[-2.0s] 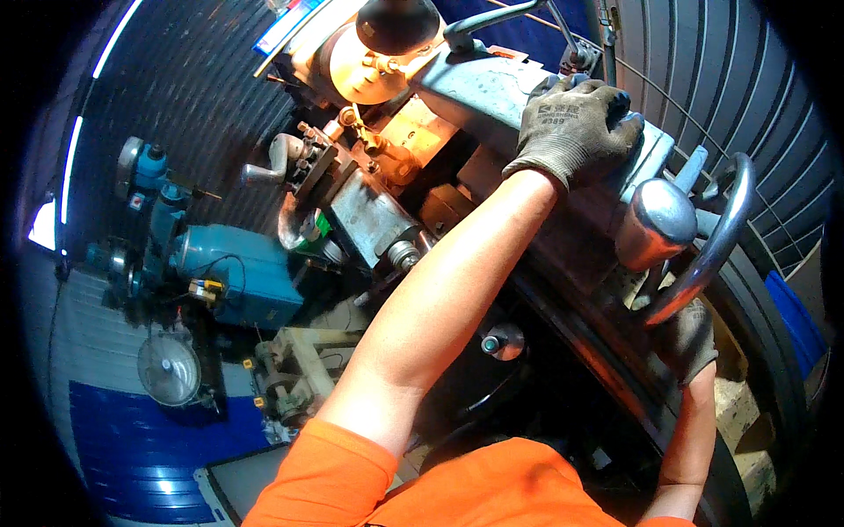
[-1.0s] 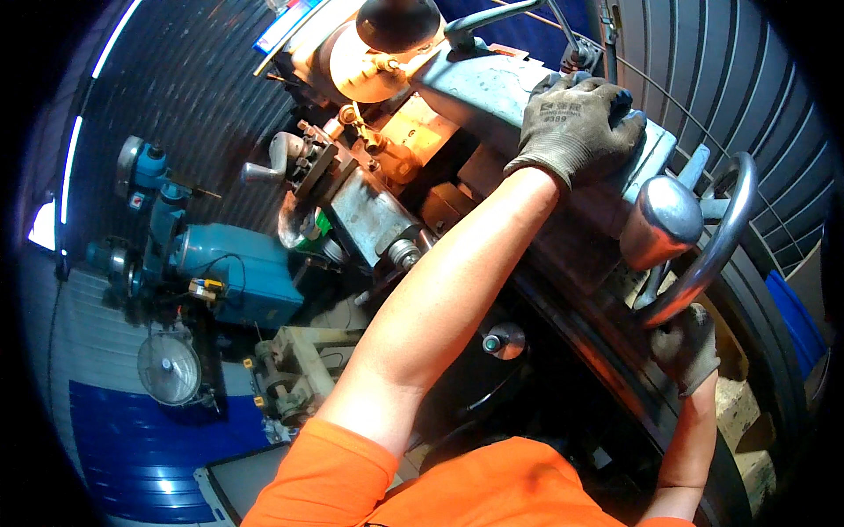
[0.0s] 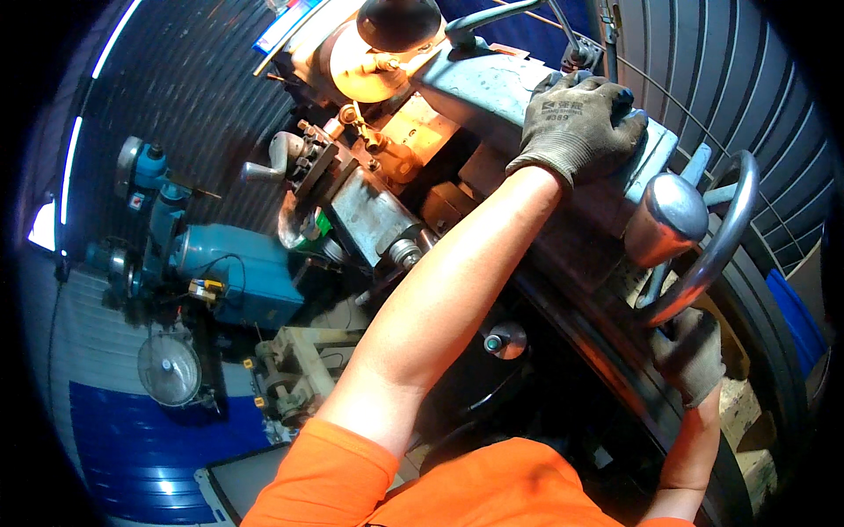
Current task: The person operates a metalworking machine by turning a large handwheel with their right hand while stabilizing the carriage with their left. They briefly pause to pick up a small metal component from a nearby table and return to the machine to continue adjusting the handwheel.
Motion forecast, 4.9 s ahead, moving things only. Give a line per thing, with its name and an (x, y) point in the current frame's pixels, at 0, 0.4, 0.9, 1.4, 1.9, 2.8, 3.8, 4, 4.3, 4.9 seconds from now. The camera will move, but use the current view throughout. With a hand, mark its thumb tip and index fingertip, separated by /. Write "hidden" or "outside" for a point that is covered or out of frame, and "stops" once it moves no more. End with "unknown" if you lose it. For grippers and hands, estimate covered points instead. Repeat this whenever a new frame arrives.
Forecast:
right hand: (654, 325)/(658, 320) (654, 330)/(657, 318) (663, 334)/(660, 318) (666, 336)/(678, 323) (677, 346)/(684, 322) (682, 341)/(698, 326) (742, 200)/(747, 180) (729, 271)/(735, 239) (684, 278)/(687, 261) (694, 259)/(697, 244)

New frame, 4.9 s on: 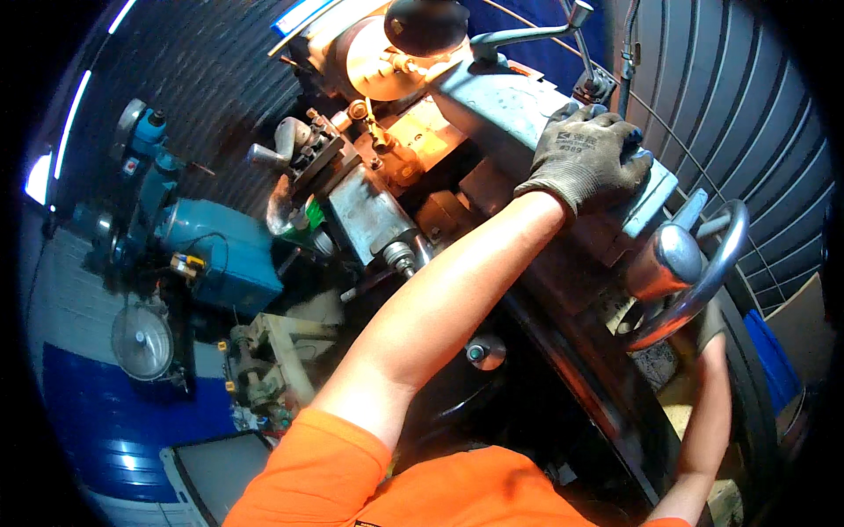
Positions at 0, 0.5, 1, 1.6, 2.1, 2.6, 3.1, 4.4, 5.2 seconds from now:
large chrome spoked handwheel: (686, 273) (685, 275) (680, 274) (684, 275) (697, 276) (697, 281) (703, 279) (691, 277) (691, 278)
left hand: (644, 161)/(629, 132) (644, 161)/(629, 130) (639, 162)/(622, 128) (643, 165)/(627, 131) (647, 166)/(630, 138) (659, 173)/(640, 150) (653, 169)/(639, 145) (647, 164)/(631, 137) (645, 162)/(629, 138)
right hand: (674, 291)/(678, 278) (662, 316)/(667, 294) (650, 334)/(653, 313) (642, 354)/(645, 330) (748, 247)/(752, 222) (691, 363)/(699, 358) (676, 357)/(695, 346) (667, 354)/(680, 340) (702, 284)/(712, 263)

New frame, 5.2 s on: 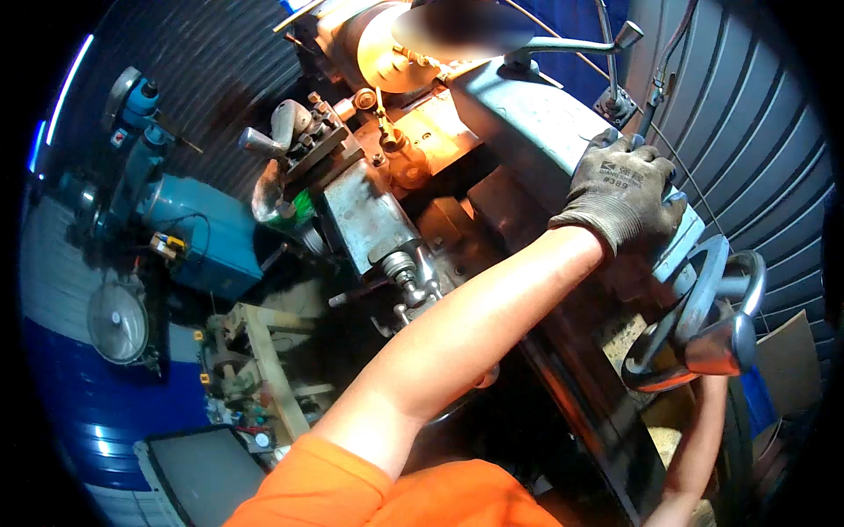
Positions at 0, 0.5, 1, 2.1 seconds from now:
right hand: (706, 325)/(718, 305) (719, 291)/(725, 273) (715, 293)/(732, 270) (717, 289)/(721, 273)

